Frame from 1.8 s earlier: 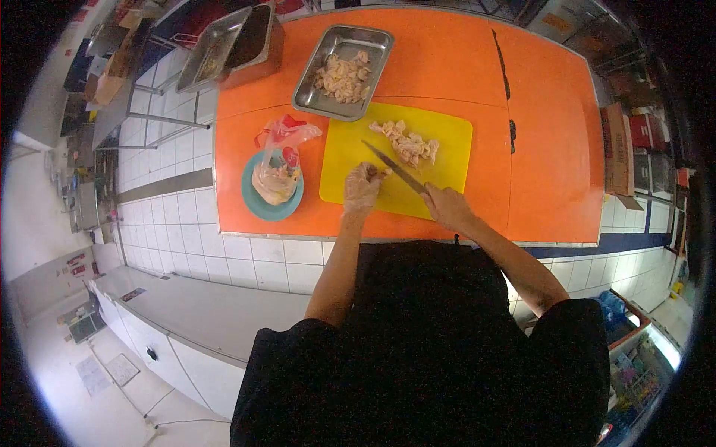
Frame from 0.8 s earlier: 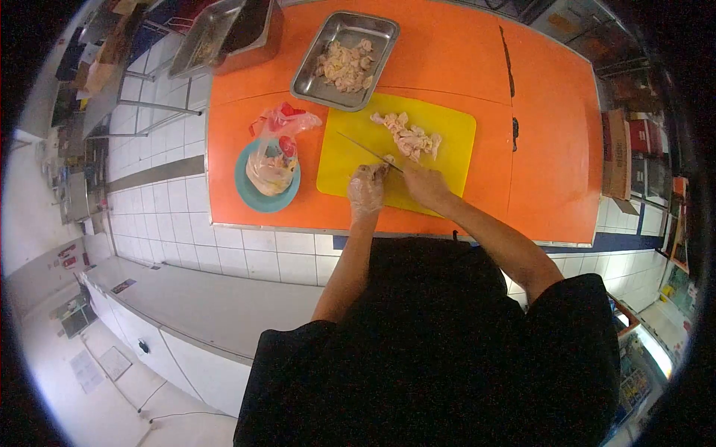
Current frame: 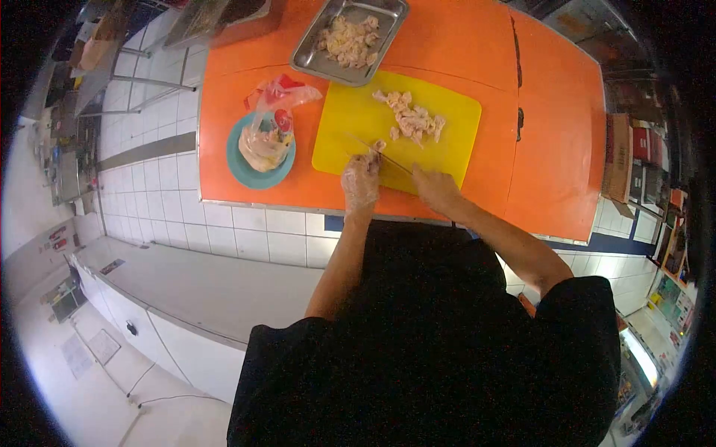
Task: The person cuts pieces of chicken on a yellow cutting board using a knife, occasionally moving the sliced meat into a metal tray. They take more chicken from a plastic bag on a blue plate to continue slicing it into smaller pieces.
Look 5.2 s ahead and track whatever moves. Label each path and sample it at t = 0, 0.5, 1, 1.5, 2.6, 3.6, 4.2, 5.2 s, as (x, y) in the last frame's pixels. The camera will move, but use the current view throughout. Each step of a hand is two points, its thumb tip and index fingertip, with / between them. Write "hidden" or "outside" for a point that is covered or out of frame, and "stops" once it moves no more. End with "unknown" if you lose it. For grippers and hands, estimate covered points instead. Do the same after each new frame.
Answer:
large kitchen knife: (394, 163) (418, 173) (408, 139) (418, 139) (403, 160) (415, 150) (370, 133) (392, 169)
raw chicken piece: (375, 155) (381, 160) (380, 164) (383, 143) (363, 150) (373, 149) (374, 142) (363, 157)
left hand: (379, 160)/(376, 153) (375, 155)/(371, 152) (384, 157)/(383, 164) (386, 130)/(375, 127) (352, 151)/(347, 152) (366, 158)/(354, 158) (377, 149)/(379, 143) (364, 160)/(362, 158)
right hand: (415, 178)/(420, 170) (439, 187)/(442, 179) (428, 160)/(433, 155) (436, 165)/(442, 161) (428, 181)/(433, 173) (436, 173)/(441, 169) (390, 144)/(389, 132) (412, 180)/(416, 173)

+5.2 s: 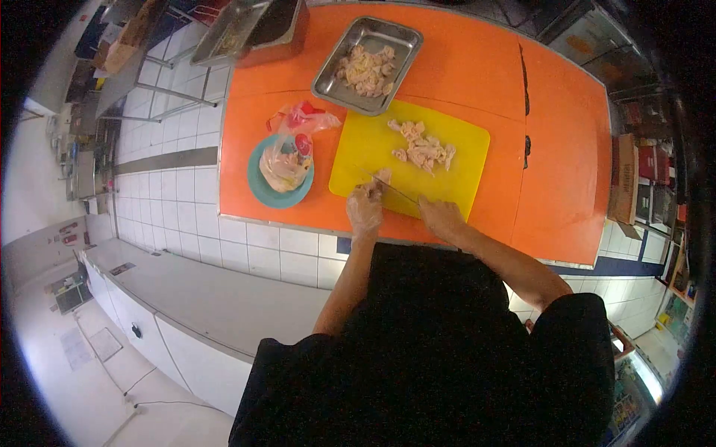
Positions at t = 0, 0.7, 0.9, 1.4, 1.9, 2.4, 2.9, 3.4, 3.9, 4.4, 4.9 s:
large kitchen knife: (404, 196) (420, 202) (391, 184) (443, 176) (455, 170) (461, 175) (457, 173) (464, 173) (458, 168) (455, 171) (427, 185)
raw chicken piece: (377, 183) (380, 186) (381, 185) (406, 157) (386, 133) hidden hidden hidden hidden hidden hidden
raw chicken piece: hidden hidden hidden hidden hidden hidden hidden (428, 150) (413, 157) (409, 146) (386, 172)
left hand: (378, 186)/(376, 184) (386, 183)/(382, 181) (384, 185)/(378, 185) (412, 155)/(409, 146) (397, 129)/(397, 129) (410, 149)/(409, 135) (396, 90)/(391, 69) (436, 151)/(435, 140) (422, 132)/(420, 121) (415, 132)/(406, 139) (371, 165)/(368, 159)
right hand: (422, 207)/(426, 200) (443, 218)/(446, 212) (419, 196)/(417, 185) (456, 198)/(462, 192) (462, 195)/(466, 188) (466, 192)/(469, 189) (463, 193)/(467, 190) (470, 194)/(474, 192) (465, 192)/(468, 185) (463, 192)/(469, 182) (446, 201)/(451, 196)

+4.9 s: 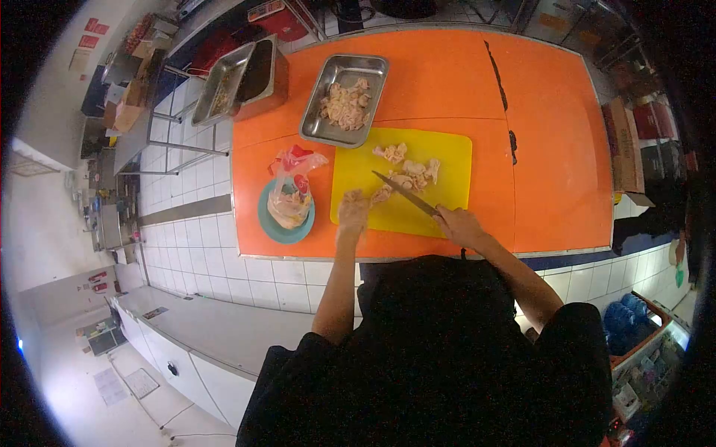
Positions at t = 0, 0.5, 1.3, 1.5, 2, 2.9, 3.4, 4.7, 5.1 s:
large kitchen knife: (416, 201) (428, 189) (407, 202) (385, 191) (434, 214) (424, 192) (422, 198) (447, 197) (447, 197)
raw chicken piece: (378, 197) (383, 191) (385, 194) (385, 193) (386, 196) (385, 204) (387, 195) (392, 184) (387, 187)
left hand: (363, 193)/(361, 187) (384, 194)/(383, 189) (387, 200)/(387, 194) (389, 200)/(387, 195) (389, 198)/(386, 190) (380, 192)/(373, 192) (382, 200)/(380, 198) (389, 186)/(387, 176) (392, 187)/(389, 186)
right hand: (436, 213)/(442, 208) (443, 207)/(449, 204) (428, 216)/(431, 208) (403, 199)/(401, 187) (456, 230)/(458, 223) (438, 207)/(445, 203) (436, 210)/(442, 206) (461, 219)/(467, 213) (460, 218)/(466, 210)

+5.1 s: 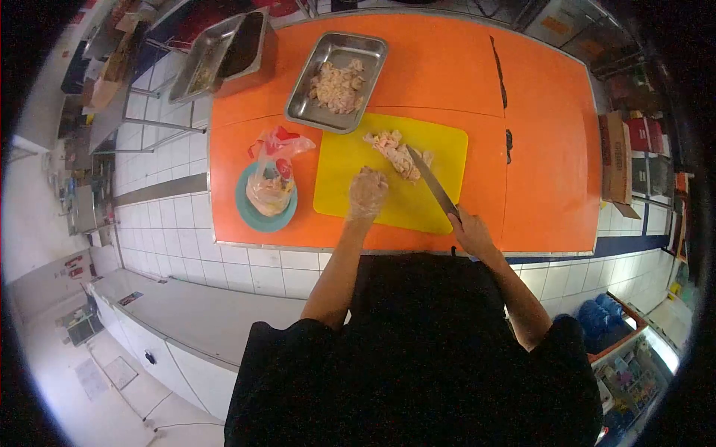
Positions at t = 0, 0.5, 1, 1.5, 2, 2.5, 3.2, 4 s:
large kitchen knife: (439, 192) (443, 193) (447, 191) (442, 187) (435, 193) (393, 198) (390, 194) (401, 196)
raw chicken piece: (376, 177) (334, 100) hidden hidden hidden hidden hidden hidden
raw chicken piece: hidden hidden (388, 156) (380, 159) (360, 168) (352, 192) (359, 183) (368, 188)
left hand: (382, 178)/(379, 176) (343, 93)/(336, 77) (392, 151)/(396, 141) (390, 157)/(385, 133) (365, 155)/(359, 134) (355, 185)/(350, 185) (360, 182)/(351, 182) (364, 185)/(360, 185)
right hand: (451, 215)/(457, 207) (453, 212)/(458, 209) (456, 213)/(461, 210) (453, 211)/(458, 208) (448, 212)/(452, 204) (414, 212)/(420, 207) (416, 210)/(419, 202) (424, 209)/(426, 201)

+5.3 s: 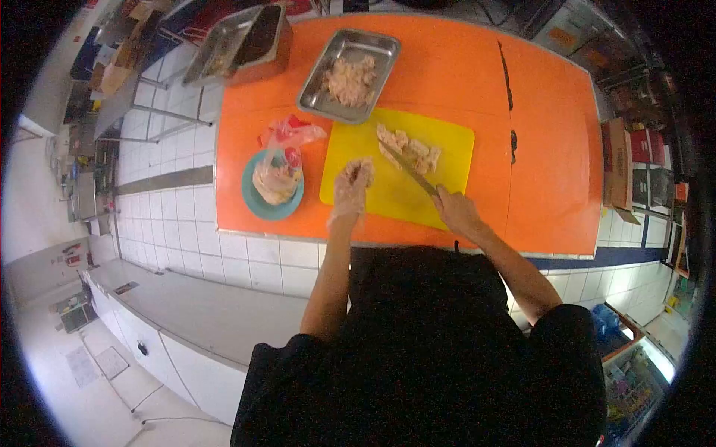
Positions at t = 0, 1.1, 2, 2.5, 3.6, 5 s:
large kitchen knife: (416, 175) (369, 181) (420, 195) (468, 171) (473, 164) (472, 166)
raw chicken piece: (365, 171) (371, 184) (363, 190) (400, 162) hidden hidden
left hand: (367, 161)/(369, 162) (374, 188)/(367, 192) (369, 183)/(365, 174) (398, 159)/(395, 147) (409, 129)/(405, 117) (406, 145)/(404, 138)
right hand: (435, 194)/(442, 189) (391, 191)/(391, 182) (435, 208)/(439, 201) (466, 188)/(469, 183) (470, 183)/(469, 190) (469, 181)/(472, 189)

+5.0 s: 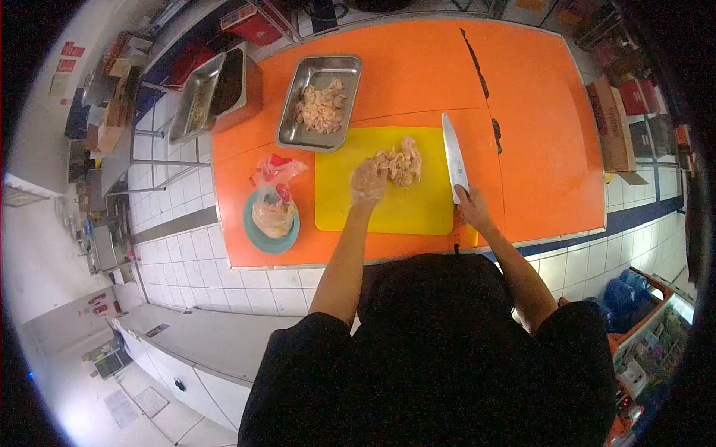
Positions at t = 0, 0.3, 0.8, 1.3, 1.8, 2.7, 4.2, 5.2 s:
large kitchen knife: (456, 167) (457, 166) (457, 166) (457, 166) (385, 203) (368, 192) (351, 194) (358, 203)
raw chicken piece: (383, 163) (383, 157) (382, 151) (355, 183) (363, 207) (365, 200) (360, 215) (356, 215)
left hand: (384, 161)/(382, 153) (386, 151)/(386, 155) (388, 147)/(392, 142) (365, 182)/(363, 171) (359, 201)/(353, 203) (367, 198)/(363, 193) (364, 209)/(360, 204) (360, 214)/(357, 214)
right hand: (455, 182)/(461, 189) (456, 185)/(459, 190) (457, 182)/(458, 187) (455, 183)/(458, 185) (406, 217)/(411, 210) (393, 206)/(394, 196) (371, 203)/(372, 194) (379, 211)/(381, 204)

